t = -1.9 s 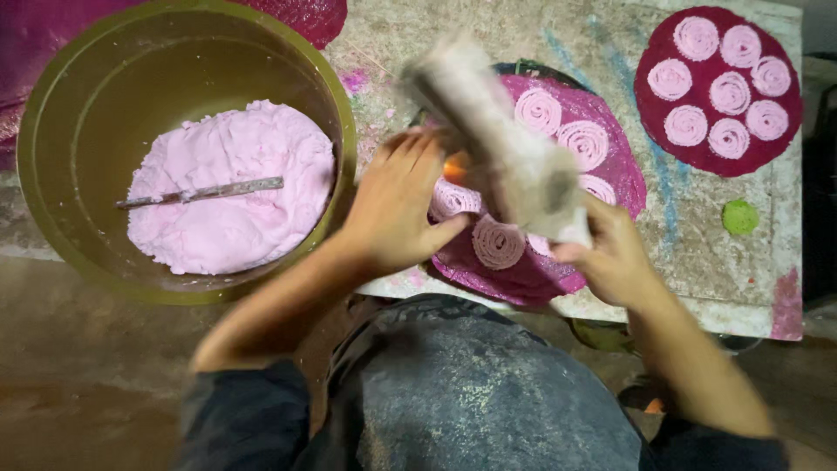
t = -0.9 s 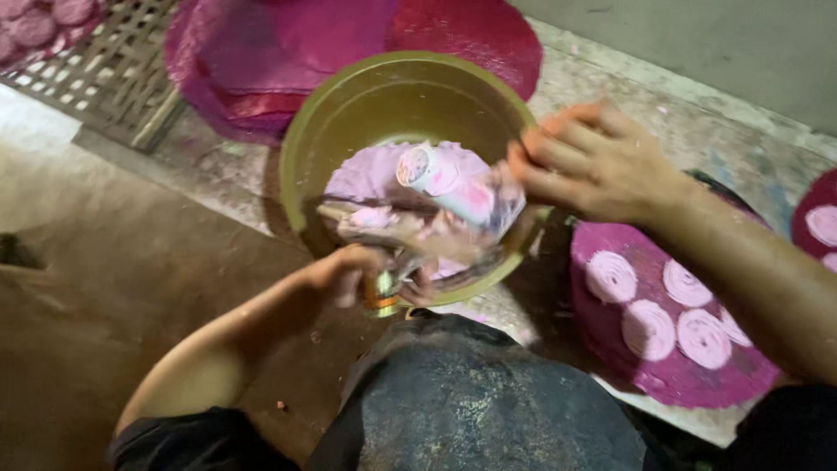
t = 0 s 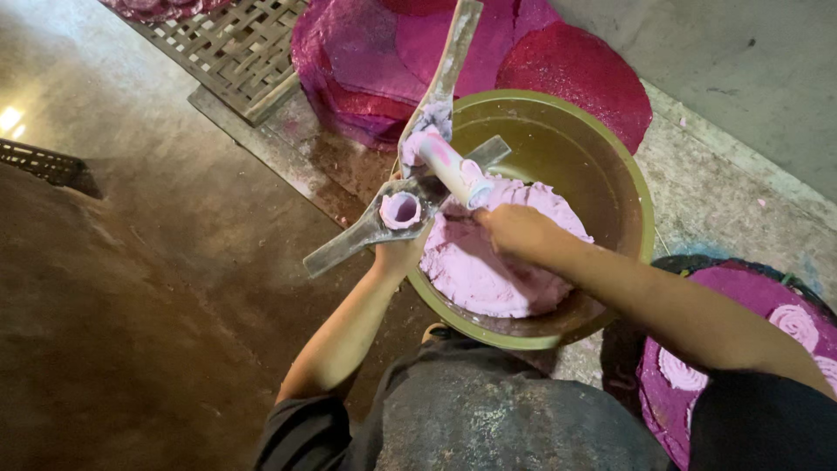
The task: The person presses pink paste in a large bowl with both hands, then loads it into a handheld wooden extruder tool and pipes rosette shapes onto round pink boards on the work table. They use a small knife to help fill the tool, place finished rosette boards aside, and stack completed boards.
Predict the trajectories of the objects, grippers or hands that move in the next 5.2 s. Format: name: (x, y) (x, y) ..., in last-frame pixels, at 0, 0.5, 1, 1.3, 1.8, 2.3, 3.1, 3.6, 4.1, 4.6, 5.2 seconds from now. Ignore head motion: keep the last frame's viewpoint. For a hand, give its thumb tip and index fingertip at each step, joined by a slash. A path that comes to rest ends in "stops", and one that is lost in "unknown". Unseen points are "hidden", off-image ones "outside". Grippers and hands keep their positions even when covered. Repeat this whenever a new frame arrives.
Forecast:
wooden dough press: (416, 183) (451, 177) (509, 233) (500, 188) (499, 164) (508, 234) (466, 172) (465, 143) (623, 265) (696, 458) (718, 404)
small metal knife: (464, 217) (562, 239) (543, 211) (528, 191) (544, 240) (535, 222) (518, 184) (509, 218) (490, 228) (471, 238) (471, 238)
left hand: (434, 211)/(416, 179) (450, 191)/(441, 156) (510, 247)/(512, 213) (492, 203)/(483, 166) (497, 186)/(489, 144) (518, 247)/(520, 202) (469, 193)/(462, 154) (466, 162)/(461, 116) (565, 313)/(584, 310) (661, 439)/(657, 392) (665, 378)/(698, 334)
right hand: (492, 230)/(481, 223) (597, 257)/(578, 253) (571, 279)/(552, 253) (574, 254)/(566, 211) (552, 265)/(552, 237) (565, 275)/(559, 261) (566, 235)/(558, 193) (530, 246)/(522, 227) (767, 258)/(663, 167) outside outside/(703, 405)

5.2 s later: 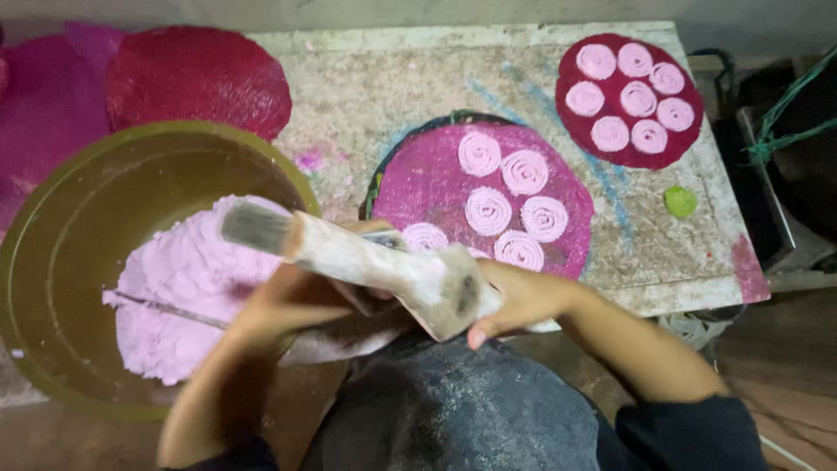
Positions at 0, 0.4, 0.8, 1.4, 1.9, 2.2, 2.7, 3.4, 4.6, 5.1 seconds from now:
wooden dough press: (418, 281) (585, 204) (557, 208) (522, 209) (506, 198) (504, 197) (514, 185) (502, 172) (546, 165) (582, 202)
round magenta mat with rosettes: (484, 209) (481, 226) (485, 221) (491, 215) stops
left hand: (378, 293)/(374, 239) (385, 192)/(372, 170) (402, 255)/(361, 222) (426, 150)/(440, 130) (400, 126)/(411, 126) (390, 122)/(408, 121) (397, 115)/(420, 113) (386, 90)/(413, 93) (485, 193)/(495, 175) (473, 194)/(468, 164)
right hand: (471, 346)/(423, 284) (603, 308)/(574, 215) (606, 281)/(543, 233) (586, 232)/(554, 267) (551, 222)/(546, 264) (561, 220)/(556, 266) (568, 209)/(569, 256) (548, 198)/(559, 242) (588, 200)/(567, 225) (618, 254)/(565, 234)

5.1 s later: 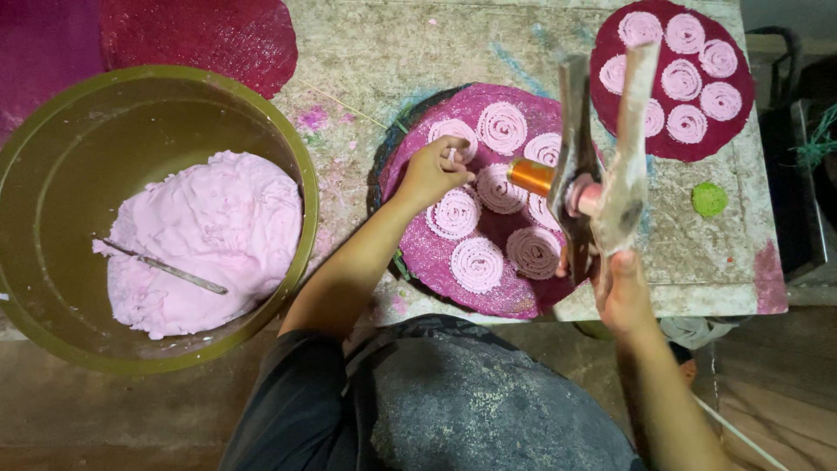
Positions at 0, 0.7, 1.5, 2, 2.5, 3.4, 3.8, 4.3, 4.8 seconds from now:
wooden dough press: (599, 194) (666, 237) (675, 216) (599, 170) (492, 200) (442, 179) (448, 167) (441, 168) (436, 159)
left hand: (482, 172)/(480, 138) (472, 180)/(470, 178) (206, 215)/(207, 206) (392, 160)/(356, 127) (382, 175)/(370, 135) (293, 113)/(337, 128) (291, 94)/(343, 109) (277, 91)/(332, 106) (274, 79)/(327, 97)
right hand: (629, 256)/(575, 225) (677, 299)/(628, 261) (690, 280)/(637, 251) (633, 231)/(562, 212) (547, 225)/(519, 261) (493, 198)/(506, 223) (497, 185)/(512, 214) (491, 185)/(505, 218) (480, 176)/(494, 201)

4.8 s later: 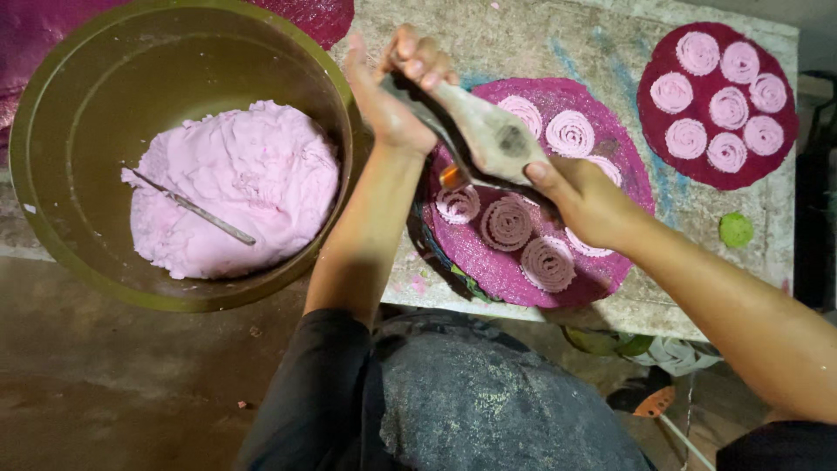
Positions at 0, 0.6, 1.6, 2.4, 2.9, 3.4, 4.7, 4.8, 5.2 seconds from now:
wooden dough press: (494, 141) (547, 149) (495, 169) (505, 154) (503, 147) (513, 141) (549, 94) (554, 95) (596, 153)
left hand: (349, 29)/(399, 58) (468, 208)/(462, 165) (367, 85)/(400, 108) (362, 65)/(401, 89) (364, 53)/(402, 77) (381, 49)/(415, 73) (482, 138)/(491, 125) (472, 144)/(477, 132) (431, 197)/(428, 182)
right hand: (536, 165)/(537, 195) (586, 189)/(571, 220) (536, 187)/(539, 205) (548, 175)/(553, 195) (546, 168)/(551, 198) (554, 161)/(559, 186) (586, 128)/(579, 163) (595, 133)/(581, 166) (637, 202)/(589, 217)

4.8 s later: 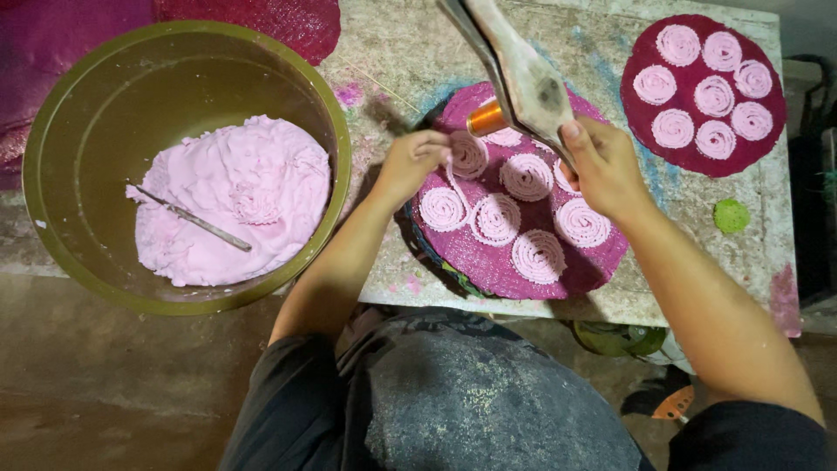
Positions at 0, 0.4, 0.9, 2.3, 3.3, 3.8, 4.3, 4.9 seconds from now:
wooden dough press: (530, 92) (577, 144) (633, 172) (249, 208) stops
round magenta mat with rosettes: (523, 190) (523, 190) (523, 190) (521, 190) (549, 184) (723, 203) (708, 189) (708, 189)
plain round magenta mat: hidden hidden hidden hidden (457, 256) (457, 256) (531, 187) (524, 184)
left hand: (456, 144)/(460, 132) (420, 198)/(415, 183) (394, 228)/(412, 203) (419, 174)/(415, 143) (471, 123)/(475, 108) (685, 126)/(697, 113) (459, 139)/(418, 99) (425, 191)/(404, 164)
right hand: (569, 123)/(562, 158) (616, 188)/(575, 208) (659, 226)/(601, 231) (607, 174)/(630, 164) (667, 154)/(667, 158) outside (562, 269)/(571, 227) (534, 243)/(538, 202)

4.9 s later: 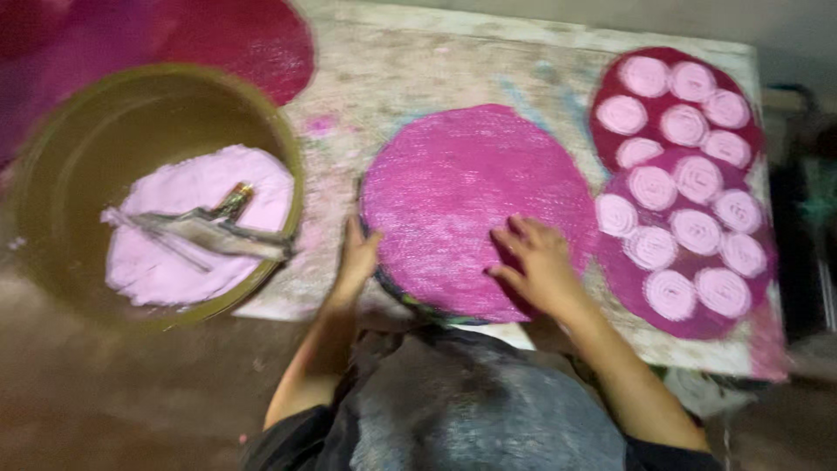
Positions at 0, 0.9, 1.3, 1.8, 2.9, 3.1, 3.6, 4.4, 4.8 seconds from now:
wooden dough press: (209, 233) (193, 264) (229, 357) (231, 241) (160, 207) (154, 216) (165, 203) (95, 229) (83, 221)
small metal knife: (163, 242) (163, 242) (163, 242) (163, 242) (163, 242) (163, 242) (163, 242) (151, 201) (179, 251)
plain round magenta mat: (477, 212) (385, 215) stops
dark round turntable tray: (467, 222) (383, 221) stops
left hand: (387, 217)/(368, 191) (208, 293)/(190, 255) (214, 342)/(240, 308) (183, 280)/(212, 263) (129, 229)/(83, 200) (132, 237)/(90, 212) (146, 223)/(85, 194) (73, 223)/(34, 217) (64, 219)/(18, 213)
right hand: (490, 270)/(494, 229) (202, 288)/(193, 258) (216, 356)/(256, 305) (273, 192)/(251, 184) (112, 243)/(64, 232) (129, 247)/(98, 238) (160, 233)/(95, 229) (176, 193)/(190, 195) (200, 246)/(203, 242)

